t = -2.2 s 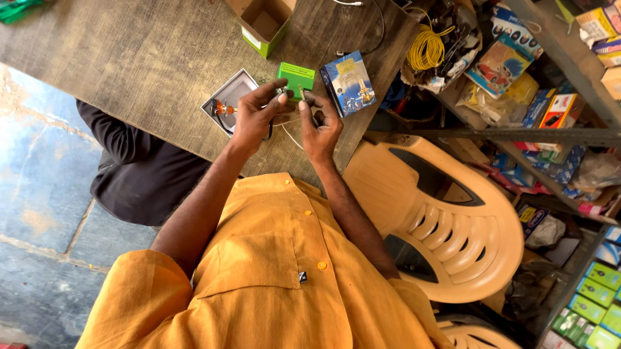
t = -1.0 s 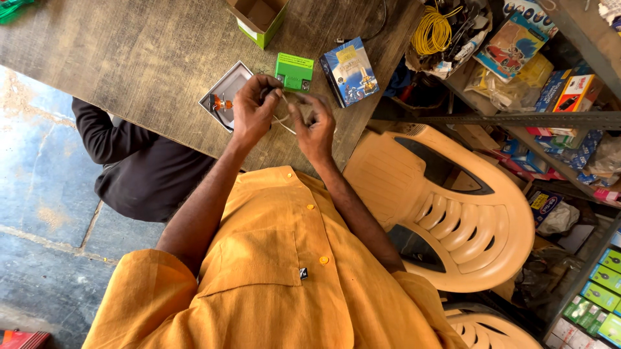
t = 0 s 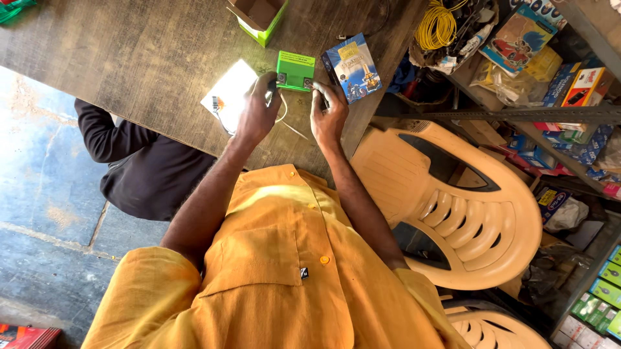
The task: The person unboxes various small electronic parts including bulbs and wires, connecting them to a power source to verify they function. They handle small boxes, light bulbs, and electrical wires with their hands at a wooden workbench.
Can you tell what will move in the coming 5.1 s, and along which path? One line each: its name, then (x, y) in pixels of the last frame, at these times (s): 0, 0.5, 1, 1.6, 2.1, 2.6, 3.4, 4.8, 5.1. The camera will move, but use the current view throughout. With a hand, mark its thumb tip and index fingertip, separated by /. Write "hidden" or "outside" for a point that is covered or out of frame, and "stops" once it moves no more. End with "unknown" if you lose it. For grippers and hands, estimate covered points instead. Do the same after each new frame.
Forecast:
orange LED bulb with black cable and driver: (222, 104) (223, 104) (222, 113) (269, 99) (280, 112) (292, 112) (267, 93) (281, 112) (276, 116)
thin white wire: (285, 121) (286, 127) (285, 148) (257, 197) (307, 209) (349, 172) (346, 150) (338, 176) (338, 176)
left hand: (276, 93)/(272, 74) (277, 93)/(273, 75) (266, 95)/(263, 78) (275, 92)/(264, 63) (277, 82)/(267, 56) (289, 79)/(283, 59) (261, 69)/(235, 60) (273, 130)/(275, 110) (269, 136)/(267, 112)
right hand: (316, 90)/(316, 82) (315, 93)/(315, 85) (348, 113)/(346, 103) (284, 130)/(304, 91) (305, 103)/(304, 98) (380, 100)/(366, 92) (338, 129)/(335, 137) (305, 108)/(304, 94) (305, 109)/(304, 97)

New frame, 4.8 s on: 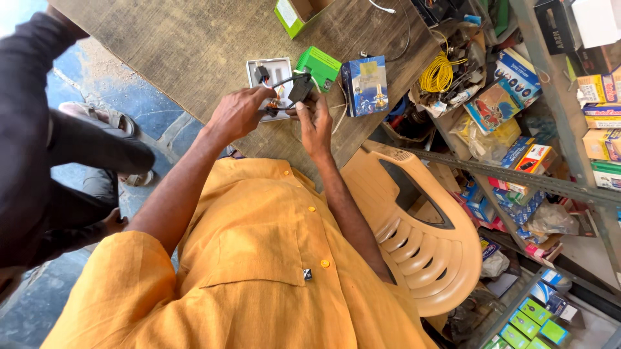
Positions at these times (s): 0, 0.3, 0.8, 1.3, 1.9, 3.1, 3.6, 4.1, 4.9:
blue printed box lid: (365, 86) (365, 86) (365, 86) (365, 86) (365, 86) (394, 95) (304, 106) (275, 103) (275, 97)
white box tray: (271, 87) (271, 87) (271, 87) (271, 87) (271, 87) (271, 87) (271, 87) (271, 87) (252, 93)
orange LED bulb with black cable and driver: (277, 101) (272, 101) (262, 98) (262, 98) (261, 99) (265, 98) (262, 97) (259, 75) hidden
left hand: (263, 114)/(273, 96) (258, 117)/(265, 94) (255, 111)/(252, 90) (242, 101)/(229, 83) (255, 98)/(249, 98) (243, 92)/(240, 86) (246, 97)/(237, 89) (252, 99)/(225, 50) (255, 121)/(248, 80)
right hand: (300, 103)/(303, 93) (300, 104)/(302, 95) (283, 111)/(290, 102) (280, 124)/(287, 106) (274, 131)/(282, 100) (369, 106)/(412, 102) (303, 134)/(322, 105) (264, 138)/(306, 94) (265, 139)/(305, 91)

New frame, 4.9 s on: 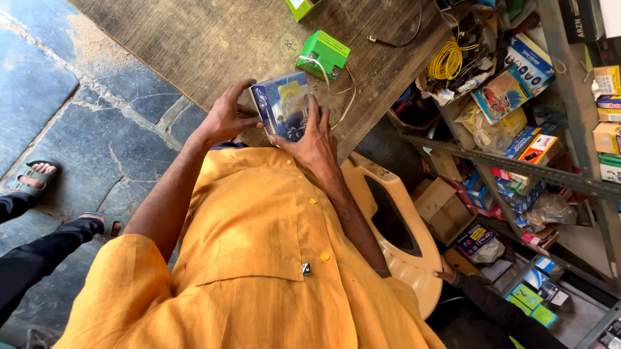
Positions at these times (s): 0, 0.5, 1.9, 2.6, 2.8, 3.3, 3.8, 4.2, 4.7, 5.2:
blue printed box lid: (283, 107) (300, 109) (384, 166) (391, 153) (392, 147) (418, 159) (420, 168) (358, 146) (356, 138) (357, 136)
left hand: (261, 123)/(255, 80) (281, 105)/(272, 88) (364, 130)/(368, 120) (380, 126)/(380, 106) (388, 123)/(378, 111) (419, 143)/(413, 119) (410, 168)/(426, 129) (357, 140)/(346, 121) (328, 152)/(364, 120) (395, 86)/(373, 46)
right hand: (271, 142)/(313, 93) (283, 146)/(331, 97) (397, 190)/(405, 174) (383, 178)/(395, 157) (381, 170)/(392, 154) (409, 172)/(422, 165) (393, 187)/(408, 176) (368, 157)/(369, 156) (342, 138)/(369, 130) (347, 134)/(371, 133)

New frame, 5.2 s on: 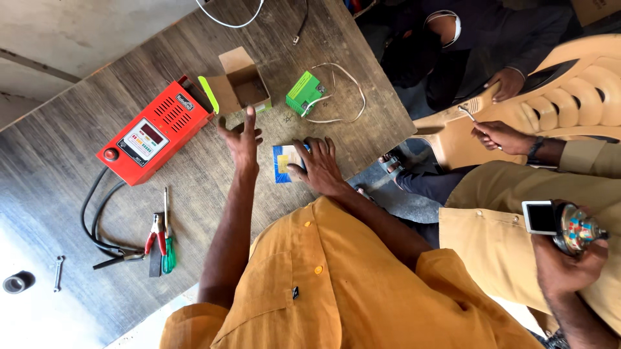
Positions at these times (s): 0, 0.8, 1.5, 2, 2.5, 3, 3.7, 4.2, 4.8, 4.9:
green battery: (305, 93) (305, 93) (305, 93) (318, 94) (309, 93) (333, 99) (294, 107) (286, 108) stops
lime green cardboard carton: (243, 89) (258, 98) (268, 104) (274, 109) (271, 112) (278, 105) stops
blue printed box lid: (290, 163) (315, 165) stops
thin white wire: (345, 94) (345, 94) (370, 77) stops
left hand: (254, 113)/(220, 120) (250, 126)/(238, 101) (241, 127)/(245, 109) (252, 125)/(234, 109) (266, 128)/(247, 115) (264, 122)/(256, 110) (269, 121)/(267, 111) (272, 120)/(269, 110) (273, 125)/(256, 106) (272, 126)/(250, 108)
right hand: (289, 167)/(295, 141) (327, 113)/(326, 93) (383, 116)/(388, 95) (314, 116)/(341, 77) (311, 118)/(333, 78) (326, 112)/(361, 80) (290, 123)/(314, 85) (283, 127)/(304, 89) (281, 133)/(302, 94) (281, 136)/(301, 95)

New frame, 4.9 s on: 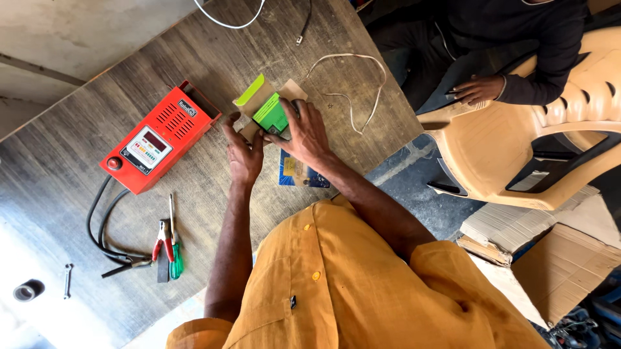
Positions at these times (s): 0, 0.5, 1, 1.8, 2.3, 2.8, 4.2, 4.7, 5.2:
lime green cardboard carton: (265, 111) (265, 111) (268, 108) (271, 107) (282, 104) (291, 124) (282, 117) stops
left hand: (258, 131)/(235, 114) (276, 137)/(239, 112) (285, 134)/(246, 104) (268, 125)/(222, 106) (279, 123)/(249, 99) (294, 138)/(274, 104) (292, 139)/(274, 121) (289, 137)/(275, 129) (291, 135)/(275, 133)
right hand: (269, 140)/(285, 98) (290, 125)/(287, 92) (301, 103)/(301, 93) (300, 109)/(297, 108) (296, 118)/(302, 102) (296, 132)/(311, 97) (300, 134)/(295, 125) (304, 135)/(294, 122) (311, 144)/(316, 118)

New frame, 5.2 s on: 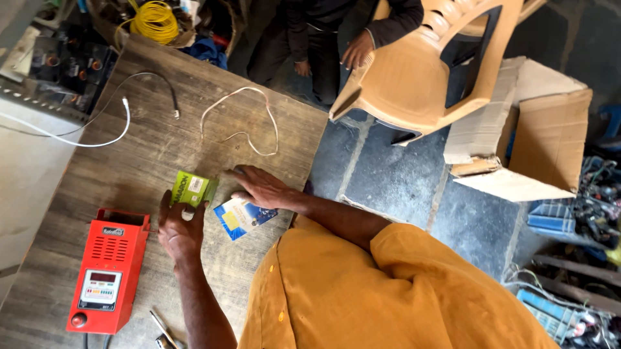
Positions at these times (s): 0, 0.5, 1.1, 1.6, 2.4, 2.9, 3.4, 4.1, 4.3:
blue printed box lid: (244, 216) (244, 216) (244, 216) (244, 216) (244, 216) (244, 216) (240, 197) (249, 164) (248, 166)
left hand: (206, 202)/(191, 209) (208, 203)/(196, 209) (204, 209)/(196, 208) (201, 209)/(191, 203) (193, 213)/(187, 204) (194, 210)/(185, 197) (192, 210)/(186, 199) (202, 208)/(173, 194) (202, 196)/(166, 188)
right hand: (234, 197)/(225, 173) (248, 205)/(245, 175) (250, 209)/(246, 178) (250, 208)/(247, 177) (249, 211)/(246, 179) (248, 217)/(238, 176) (264, 210)/(222, 180) (259, 192)/(255, 140) (261, 196)/(256, 144)

